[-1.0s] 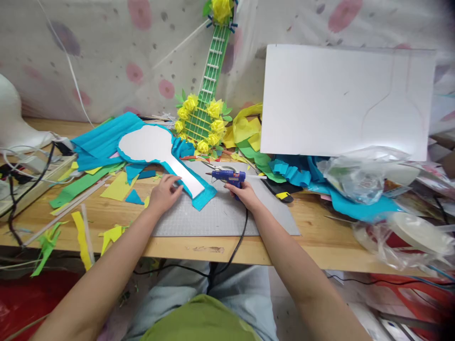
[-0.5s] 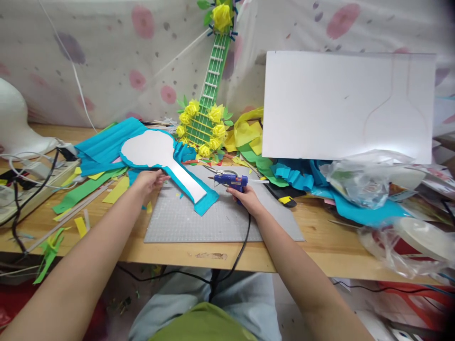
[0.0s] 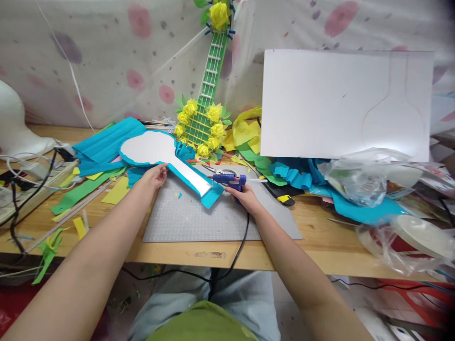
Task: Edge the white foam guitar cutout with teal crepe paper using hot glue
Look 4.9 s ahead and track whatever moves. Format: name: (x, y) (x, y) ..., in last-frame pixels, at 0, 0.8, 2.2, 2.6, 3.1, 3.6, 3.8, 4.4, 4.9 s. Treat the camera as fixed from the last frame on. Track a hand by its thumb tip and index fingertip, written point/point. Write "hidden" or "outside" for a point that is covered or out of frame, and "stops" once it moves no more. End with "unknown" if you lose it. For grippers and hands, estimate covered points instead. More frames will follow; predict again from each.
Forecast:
blue hot glue gun: (231, 180) (236, 179) (224, 193) (226, 190) (228, 187) (229, 186) (227, 188) (224, 194) (221, 193)
right hand: (225, 188)/(229, 190) (230, 185)/(233, 189) (219, 200)/(220, 193) (221, 197)/(225, 196) (223, 193)/(230, 196) (224, 193)/(229, 192) (222, 194)/(226, 192) (219, 201)/(221, 194) (218, 200)/(220, 194)

